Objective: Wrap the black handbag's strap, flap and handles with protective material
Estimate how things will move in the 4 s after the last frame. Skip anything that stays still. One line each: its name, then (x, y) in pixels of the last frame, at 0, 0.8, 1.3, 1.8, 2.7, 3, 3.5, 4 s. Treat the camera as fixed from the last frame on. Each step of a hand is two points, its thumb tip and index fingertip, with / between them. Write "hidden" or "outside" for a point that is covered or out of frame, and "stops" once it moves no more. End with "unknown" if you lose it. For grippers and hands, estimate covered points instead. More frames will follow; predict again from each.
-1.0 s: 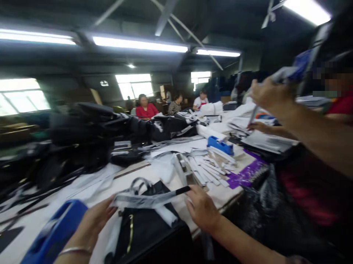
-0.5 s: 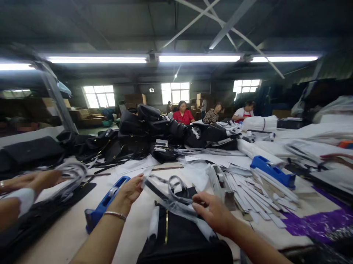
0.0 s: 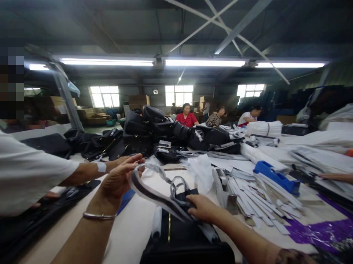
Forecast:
black strap in translucent protective sleeve: (145, 189) (148, 176) (151, 179) (159, 202) (150, 179) (152, 182) (141, 190) (151, 182)
right hand: (191, 210)/(186, 202) (185, 182)/(179, 175) (165, 178)/(160, 192) (165, 179)/(164, 178) (171, 201)/(164, 196) (169, 196)/(171, 193) (171, 190)/(173, 187) (166, 197)/(164, 189)

